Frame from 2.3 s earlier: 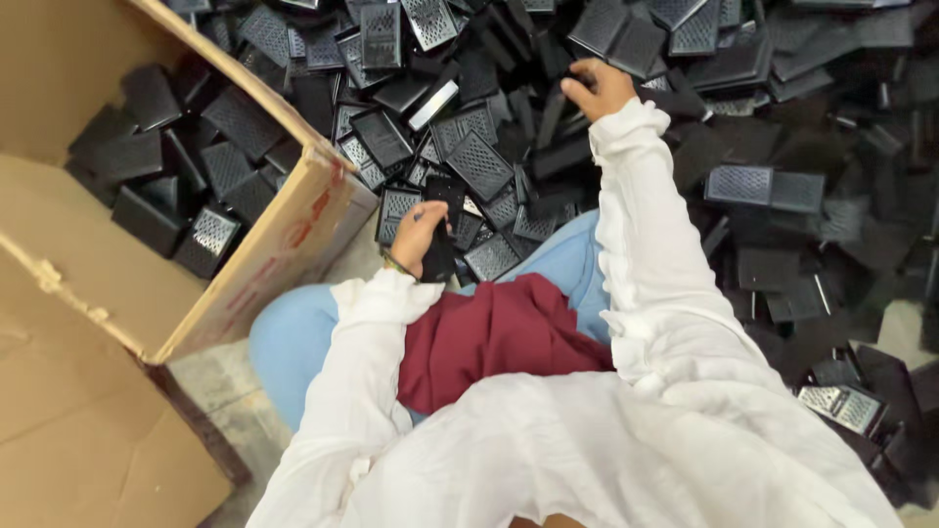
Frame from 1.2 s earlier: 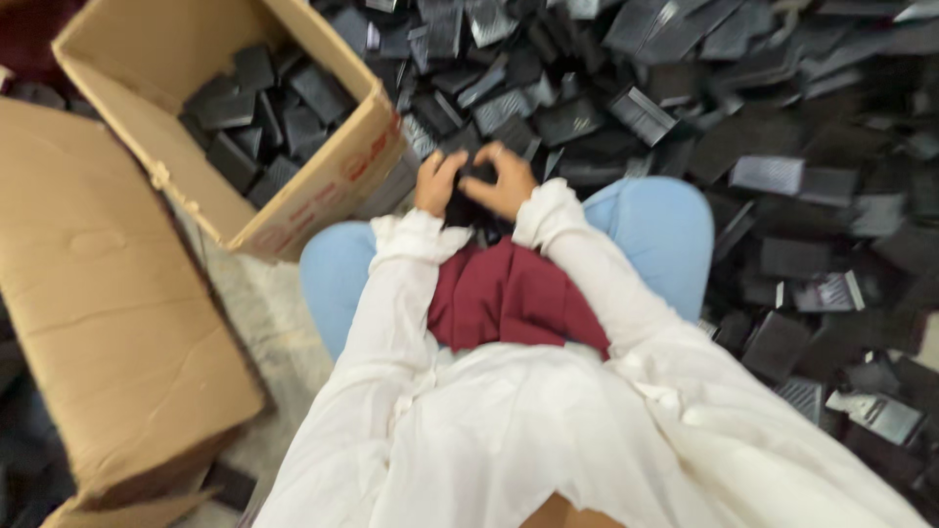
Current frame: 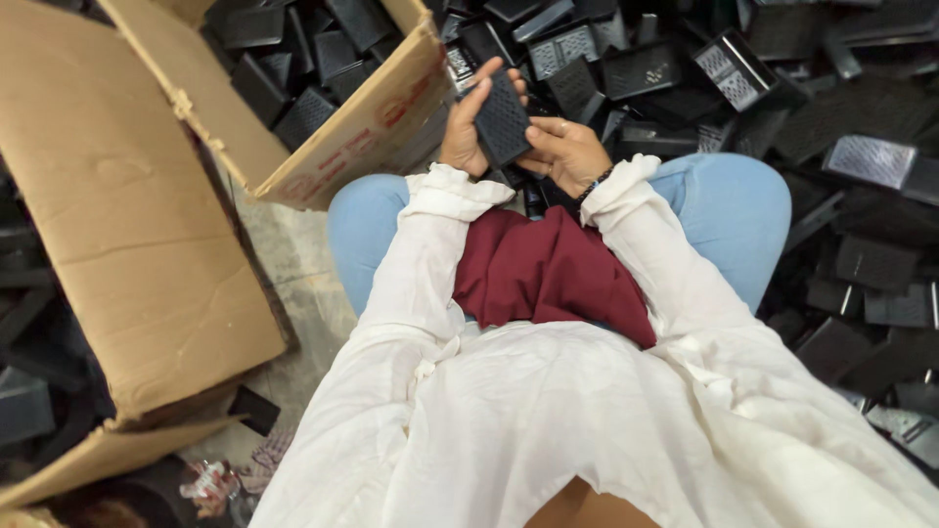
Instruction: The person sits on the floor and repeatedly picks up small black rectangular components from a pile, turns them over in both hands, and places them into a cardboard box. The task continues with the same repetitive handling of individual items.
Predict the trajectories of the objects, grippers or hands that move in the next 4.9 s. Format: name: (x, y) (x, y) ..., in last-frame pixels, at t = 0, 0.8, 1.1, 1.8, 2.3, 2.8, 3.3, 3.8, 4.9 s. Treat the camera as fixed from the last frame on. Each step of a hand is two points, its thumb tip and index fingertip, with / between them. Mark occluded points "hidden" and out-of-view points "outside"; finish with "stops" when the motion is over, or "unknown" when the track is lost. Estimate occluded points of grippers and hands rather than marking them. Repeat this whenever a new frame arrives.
black plastic grater half: hidden hidden (525, 143) (493, 116) (486, 141) (497, 149) (508, 145) (485, 134) (479, 147)
black perforated grater half: hidden hidden hidden hidden hidden (596, 29) (514, 121) (496, 131) (487, 143)
left hand: (484, 80)/(496, 58) (540, 125)/(531, 108) unknown
right hand: (538, 129)/(523, 122) (612, 80)/(601, 69) (530, 149)/(531, 139) (511, 129)/(504, 123) (591, 52)/(607, 28) (581, 48)/outside (518, 122)/(531, 83) (491, 157)/(498, 121) (499, 145)/(500, 122)

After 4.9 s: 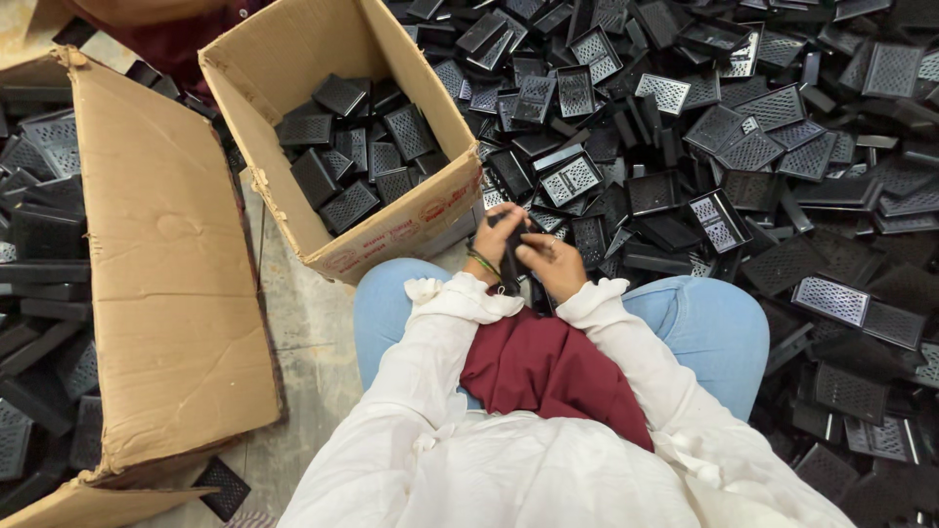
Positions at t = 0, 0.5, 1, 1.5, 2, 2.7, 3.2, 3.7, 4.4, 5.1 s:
black plastic grater half: (506, 252) (548, 209) (577, 234) hidden hidden hidden hidden hidden hidden hidden
black perforated grater half: (514, 249) (550, 205) (578, 230) hidden hidden hidden hidden hidden hidden hidden
black plastic grater half: hidden hidden hidden (564, 257) (518, 232) (516, 257) (516, 254) (511, 239) (516, 245) (534, 229)
black perforated grater half: hidden hidden hidden hidden hidden (627, 242) (540, 233) (533, 237) (525, 242) (538, 227)
left hand: (517, 208)/(515, 203) (542, 228)/(541, 220) (561, 251)/(560, 243) (490, 187)/(500, 184) (528, 208)/(508, 200) (526, 216)/(527, 217) (532, 213)/(517, 227) (479, 191)/(524, 197) (531, 211)/(531, 195) (534, 207)/(521, 202)
right hand: (524, 253)/(525, 234) (574, 223)/(578, 218) (607, 202)/(600, 200) (555, 255)/(563, 250) (531, 243)/(532, 245) (618, 224)/(623, 222) (561, 234)/(569, 222) (528, 255)/(540, 227) (531, 250)/(536, 226) (572, 236)/(568, 223)

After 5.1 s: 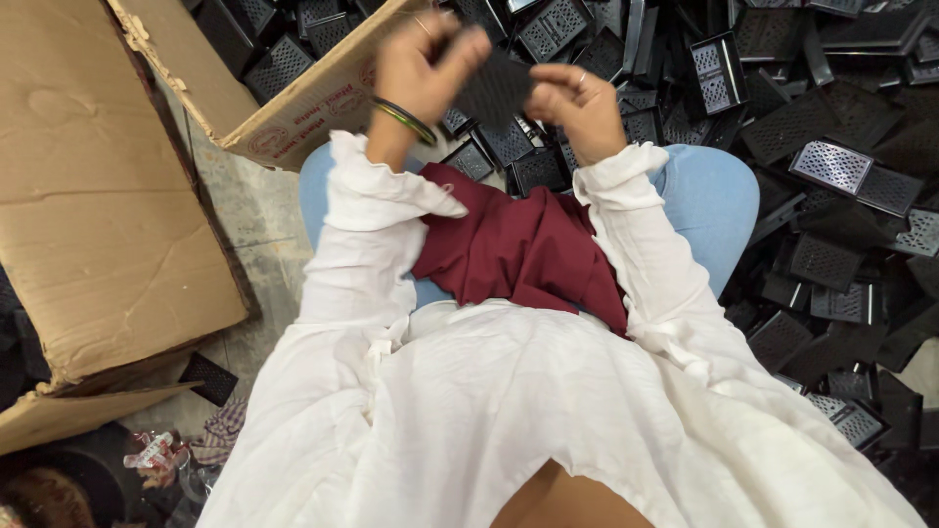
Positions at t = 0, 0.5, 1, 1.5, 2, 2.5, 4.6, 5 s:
black plastic grater half: hidden (478, 155) (451, 45) (466, 84) (460, 94) (466, 90) hidden hidden
black perforated grater half: hidden hidden hidden (510, 106) (481, 94) (475, 92) hidden outside
black plastic grater half: hidden hidden hidden hidden hidden hidden (463, 100) (476, 86)
left hand: (489, 56)/(474, 51) (466, 40)/(437, 17) (484, 58)/(439, 11) (429, 38)/(466, 41) (414, 47)/(463, 39) (468, 51)/(468, 32) outside (470, 99)/(469, 89)
right hand: (537, 96)/(534, 79) (480, 176)/(477, 170) (497, 92)/(502, 91) (491, 136)/(511, 94) (472, 122)/(479, 90) (486, 103)/(489, 75) (486, 148)/(488, 144) (495, 126)/(499, 108)

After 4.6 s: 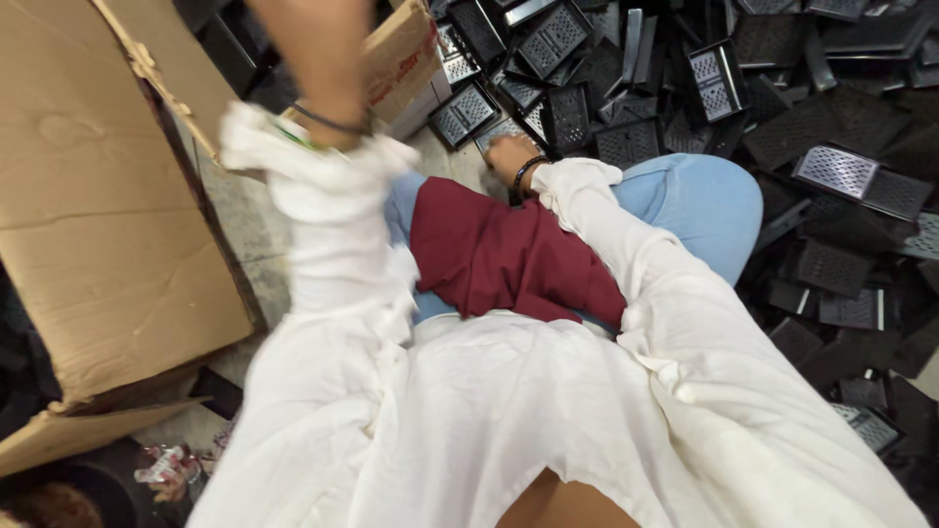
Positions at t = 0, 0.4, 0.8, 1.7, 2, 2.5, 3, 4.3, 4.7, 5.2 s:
black plastic grater half: (464, 116) (476, 102) (496, 70) (485, 106) (469, 110) (478, 114) (477, 110) hidden hidden hidden
black perforated grater half: hidden hidden (629, 94) (502, 110) (501, 99) (509, 103) (490, 106) hidden hidden hidden
black plastic grater half: hidden hidden hidden hidden hidden hidden hidden (563, 121) (491, 79) (458, 102)
left hand: outside (471, 114)/(469, 105) (507, 84)/(488, 71) (455, 64)/(491, 81) (455, 66)/(469, 53) (446, 61)/(489, 56) (448, 64)/(487, 55) outside (514, 83)/(478, 40) (461, 64)/(450, 49)
right hand: (487, 162)/(489, 158) (496, 141)/(499, 124) (630, 97)/(656, 69) (520, 113)/(514, 98) (512, 106)/(510, 80) (493, 125)/(514, 84) (477, 134)/(492, 95) (562, 100)/(579, 88) (498, 108)/(507, 98) (504, 87)/(501, 66)

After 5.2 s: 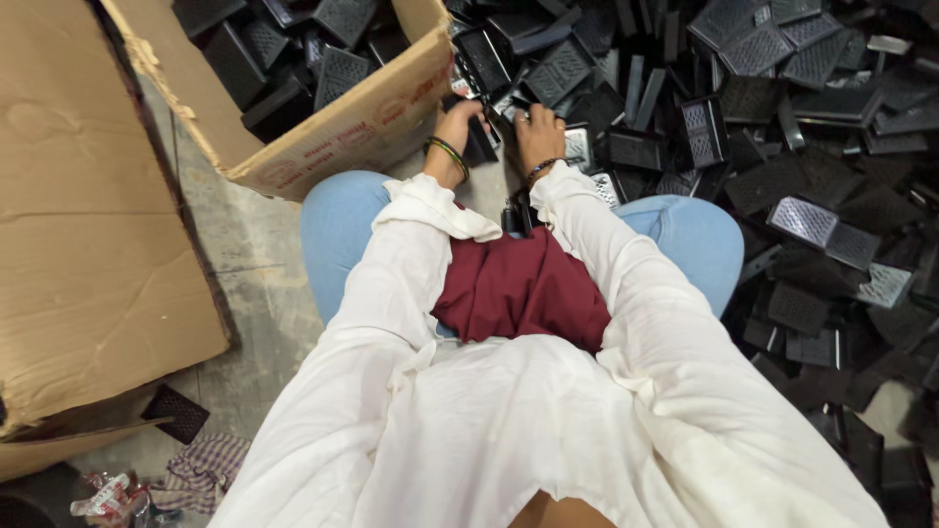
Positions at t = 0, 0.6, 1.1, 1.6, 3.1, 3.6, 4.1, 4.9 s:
black plastic grater half: (472, 132) (497, 150) (485, 138) (489, 133) hidden hidden hidden hidden
black perforated grater half: (516, 111) (532, 107) (515, 118) (496, 128) hidden hidden (284, 22) (284, 22)
black plastic grater half: hidden hidden hidden hidden (548, 152) (515, 130) (460, 105) (474, 137)
left hand: (481, 97)/(468, 82) (483, 76)/(522, 114) (451, 81)/(498, 81) (445, 79)/(495, 77) outside (524, 123)/(501, 112) (473, 89)/(458, 84) (467, 87)/(470, 84)
right hand: (516, 121)/(516, 102) (554, 109)/(554, 95) (504, 151)/(522, 122) (493, 163)/(509, 132) (538, 151)/(559, 145) (515, 166)/(518, 161) (518, 107)/(519, 83) (513, 205)/(512, 195)

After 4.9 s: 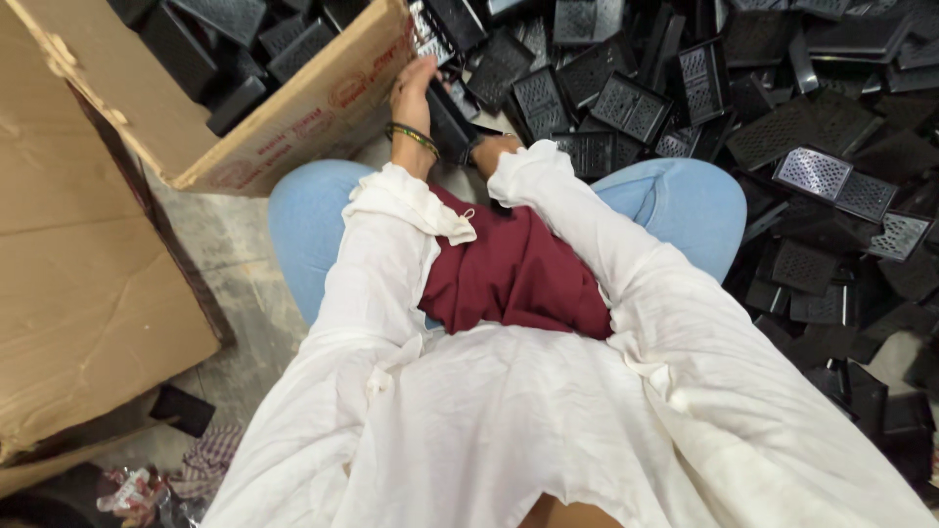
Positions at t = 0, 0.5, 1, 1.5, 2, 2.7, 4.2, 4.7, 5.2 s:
black plastic grater half: (445, 114) (495, 91) (493, 91) (466, 136) (369, 111) hidden (470, 125) (495, 137) (489, 93)
black perforated grater half: hidden hidden hidden hidden hidden hidden (732, 4) (539, 105) (509, 86)
left hand: (430, 60)/(435, 55) (495, 106)/(511, 82) (486, 85)/(493, 82) (481, 79)/(488, 97) (406, 101)/(397, 97) (195, 453)/(168, 446) (480, 60)/(480, 66) (513, 77)/(522, 84) (499, 56)/(503, 72)
right hand: (496, 181)/(494, 170) (503, 153)/(513, 135) (546, 103)/(548, 102) (545, 104)/(551, 101) (549, 117)/(562, 81) (616, 96)/(631, 70) (702, 21)/outside (553, 70)/(548, 69) (497, 116)/(531, 65)

